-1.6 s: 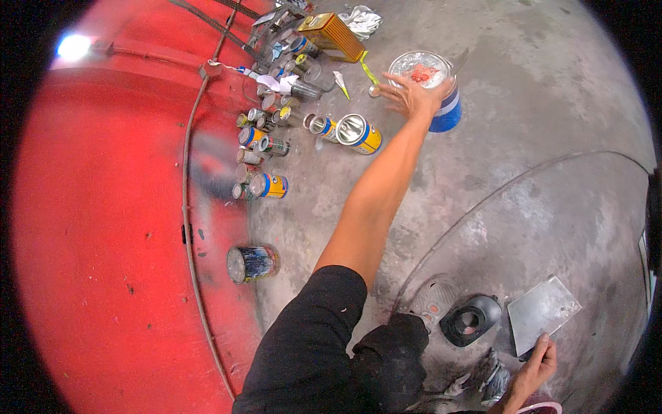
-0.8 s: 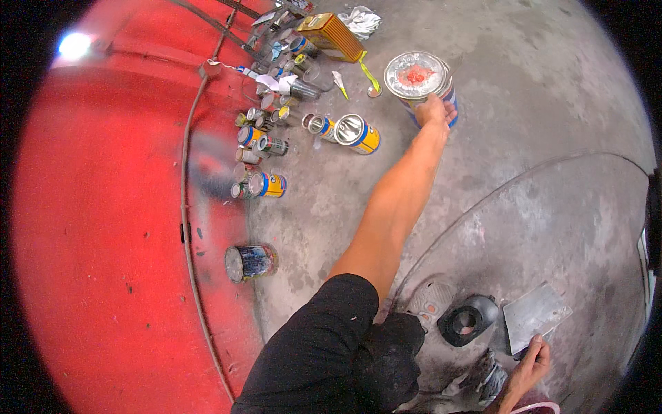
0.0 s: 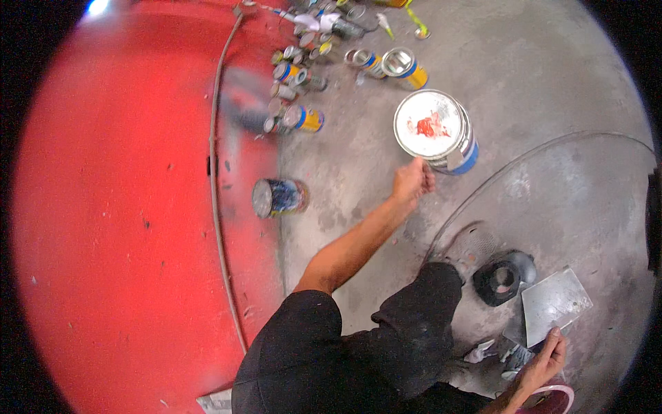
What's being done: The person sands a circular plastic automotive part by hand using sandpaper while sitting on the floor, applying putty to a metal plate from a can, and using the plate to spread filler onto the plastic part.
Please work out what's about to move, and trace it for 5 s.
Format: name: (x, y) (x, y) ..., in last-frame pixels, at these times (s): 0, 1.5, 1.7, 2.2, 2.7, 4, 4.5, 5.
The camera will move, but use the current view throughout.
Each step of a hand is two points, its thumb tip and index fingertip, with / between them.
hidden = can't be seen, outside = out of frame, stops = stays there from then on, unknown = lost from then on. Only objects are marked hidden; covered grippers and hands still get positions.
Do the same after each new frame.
large blue putty can: (453, 148) (410, 184) stops
round can lid with red paste: (428, 124) (418, 178) (368, 188) (376, 204) stops
long flat metal stirring stick: (455, 159) (436, 207) (436, 207) (436, 207) (436, 207) (452, 196) (517, 217) (501, 218)
shiny metal mixing plate: (554, 304) (532, 292) (537, 282) (539, 280) (555, 292) (380, 187) (396, 183) (428, 200)
dark metal spreader plate: (514, 327) (485, 312) (485, 303) (485, 303) hidden (340, 166) (342, 165) (367, 159)
left hand: (425, 157)/(430, 167) (381, 180)/(385, 181) (350, 200)/(357, 204) (395, 235)/(395, 228) (453, 286)/(470, 258) (338, 184)/(351, 177) (360, 181)/(368, 176) (369, 187)/(385, 185)
right hand: (559, 329)/(544, 337) (521, 314)/(513, 320) (523, 305)/(515, 311) (526, 308)/(518, 316) (529, 323)/(536, 309) (474, 198)/(473, 200) (608, 262)/(602, 237) (611, 267)/(606, 241)

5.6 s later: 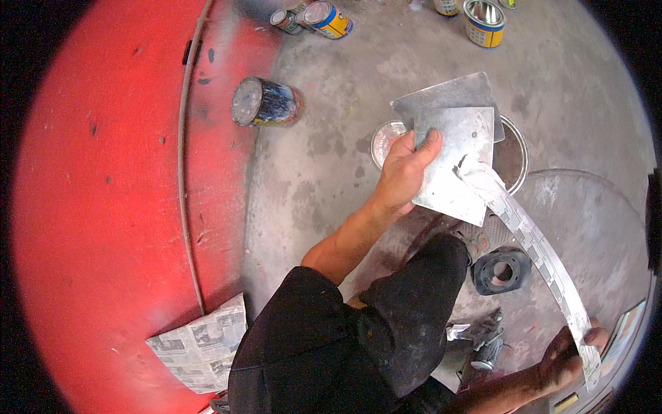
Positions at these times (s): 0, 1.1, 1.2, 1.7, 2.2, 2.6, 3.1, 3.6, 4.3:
round can lid with red paste: (391, 144) (391, 144) (391, 144) (391, 144) (391, 144) (391, 144) (399, 149) (362, 123) (479, 201)
long flat metal stirring stick: (543, 254) (550, 226) (529, 142) stops
shiny metal mixing plate: (455, 164) (433, 129) (441, 154) (487, 235) (435, 179) (451, 171) (456, 168) stops
dark metal spreader plate: (445, 95) (409, 70) (431, 84) (571, 240) (528, 269) (526, 275) (527, 288) (535, 288) (534, 256)
left hand: (437, 131)/(453, 134) (396, 116)/(411, 110) (419, 139)/(433, 130) (487, 222)/(502, 213) (415, 157)/(423, 151) (442, 157)/(436, 152) (373, 154)/(370, 158) (331, 129)/(332, 124) (433, 174)/(437, 164)
right hand: (582, 352)/(586, 336) (568, 243)/(577, 233) (551, 208)/(571, 193) (590, 280)/(581, 256) (540, 283)/(554, 275) (541, 286)/(555, 282) (542, 293)/(551, 290) (541, 290)/(549, 279) (511, 289)/(516, 253)

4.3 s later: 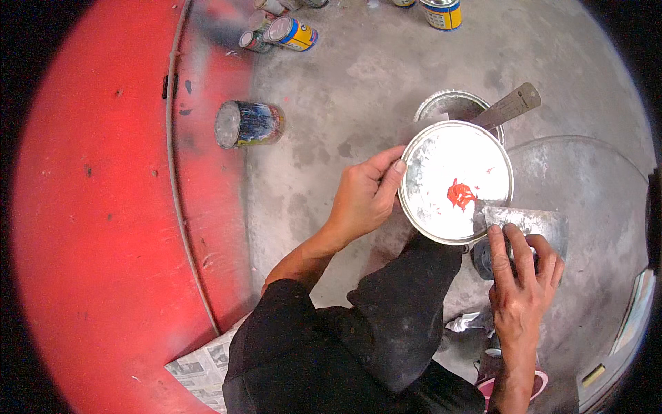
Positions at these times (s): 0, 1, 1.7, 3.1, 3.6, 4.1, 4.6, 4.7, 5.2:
round can lid with red paste: (455, 182) (448, 217) (437, 125) (458, 152) (465, 149) stops
shiny metal mixing plate: (418, 153) (418, 153) hidden (381, 137) (418, 164) outside outside outside outside
dark metal spreader plate: (523, 230) (504, 254) (536, 250) (476, 236) (519, 291) outside outside outside outside
left hand: (402, 164)/(407, 153) (406, 188)/(413, 176) (381, 146)/(392, 137) (358, 139)/(367, 139) (386, 151)/(394, 145) outside/(511, 404) outside outside outside
right hand: (504, 270)/(502, 230) (483, 288)/(476, 254) (546, 256)/(555, 235) (494, 182)/(486, 203) (533, 278)/(537, 268) outside outside outside outside

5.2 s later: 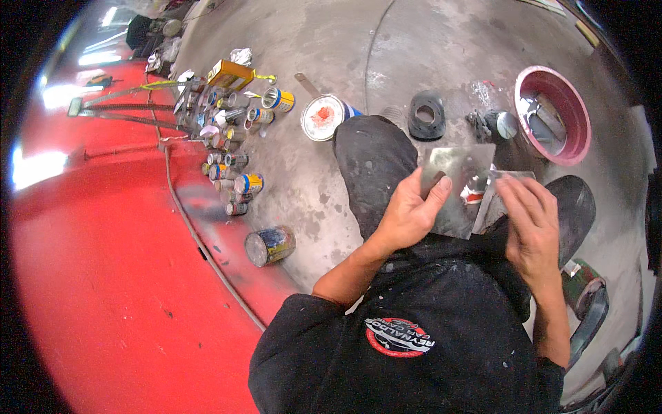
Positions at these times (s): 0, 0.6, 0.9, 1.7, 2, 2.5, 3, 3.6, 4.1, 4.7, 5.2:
shiny metal mixing plate: (457, 188) (392, 159) (435, 184) (434, 191) (448, 185) (442, 187) (442, 190) (451, 183) (448, 178) (444, 189) (432, 179)
dark metal spreader plate: (502, 199) (501, 189) (516, 198) (507, 213) (480, 224) (481, 207) (510, 207) (492, 207) (470, 241) (525, 194) (520, 201)
left hand: (448, 182)/(451, 167) (384, 157)/(377, 140) (430, 178)/(426, 162) (433, 178)/(431, 161) (450, 195)/(447, 174) (437, 179)/(434, 163) (441, 187)/(436, 169) (447, 192)/(444, 172) (444, 182)/(441, 159) (451, 198)/(448, 176) (443, 190)/(437, 164)
right hand: (515, 220)/(502, 181) (492, 241)/(483, 215) (519, 226)/(504, 198) (505, 241)/(494, 215) (482, 252)/(468, 222) (491, 245)/(481, 220) (509, 245)/(493, 220) (495, 240)/(479, 210) (469, 274)/(460, 260) (512, 241)/(492, 212) (509, 232)/(497, 205)

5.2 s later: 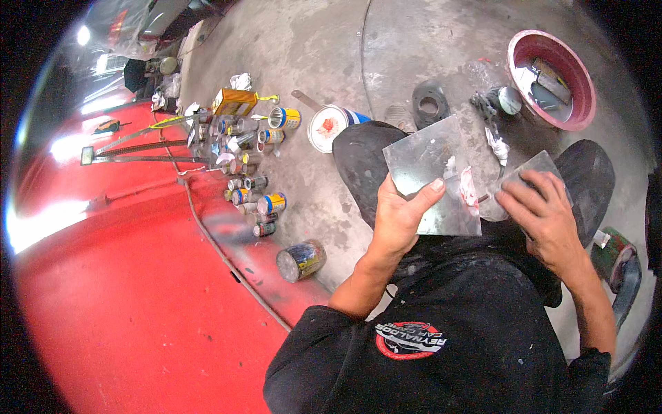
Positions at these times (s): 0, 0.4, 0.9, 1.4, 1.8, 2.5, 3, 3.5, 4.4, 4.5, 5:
shiny metal mixing plate: (435, 175) (441, 173) (450, 179) (447, 182) (445, 178) (429, 170) (443, 179) (444, 180) (452, 169) (449, 172) (444, 174)
dark metal spreader plate: (532, 181) (508, 197) (512, 198) (524, 185) (536, 187) (503, 184) (512, 188) (525, 185) (500, 194) (520, 190) (515, 190)
left hand: (448, 185)/(438, 159) (448, 182)/(441, 162) (448, 176)/(441, 151) (451, 186)/(440, 159) (445, 179)/(436, 155) (432, 170)/(420, 150) (450, 181)/(439, 156) (445, 177)/(438, 154) (447, 170)/(438, 149) (446, 175)/(436, 153) (451, 178)/(435, 152)
right hand: (526, 216)/(508, 190) (506, 234)/(483, 209) (514, 226)/(496, 199) (533, 237)/(504, 210) (522, 232)/(508, 207) (517, 230)/(498, 206) (535, 217)/(511, 194) (523, 228)/(504, 205) (503, 244)/(491, 219) (520, 225)/(504, 198) (526, 229)/(499, 203)

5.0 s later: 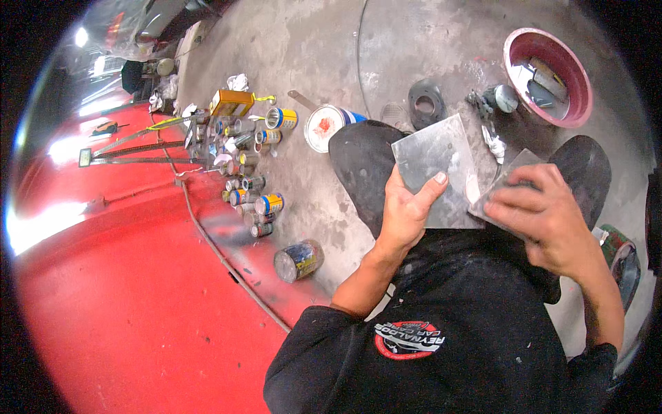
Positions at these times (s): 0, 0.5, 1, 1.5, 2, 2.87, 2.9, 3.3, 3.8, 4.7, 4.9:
shiny metal mixing plate: (438, 172) (443, 178) (449, 174) (431, 166) (448, 171) (442, 170) (434, 171) (416, 165) (411, 168) (426, 174) (424, 176)
dark metal spreader plate: (509, 186) (519, 179) (511, 172) (498, 190) (505, 181) (500, 194) (503, 177) (483, 198) (490, 187) (492, 188) (502, 189)
left hand: (444, 176)/(429, 150) (444, 175)/(441, 156) (454, 177)/(456, 163) (433, 168)/(430, 154) (459, 177)/(448, 146) (450, 175)/(437, 146) (445, 175)/(434, 146) (432, 182)/(419, 160) (416, 173)/(399, 148) (433, 177)/(421, 150) (430, 180)/(421, 153)
right hand: (521, 224)/(493, 199) (524, 196)/(512, 163) (522, 204)/(498, 171) (507, 230)/(483, 206) (508, 229)/(495, 208) (508, 220)/(486, 197) (511, 217)/(489, 194) (490, 228)/(467, 203) (489, 222)/(471, 197) (490, 230)/(473, 211) (510, 204)/(495, 180)

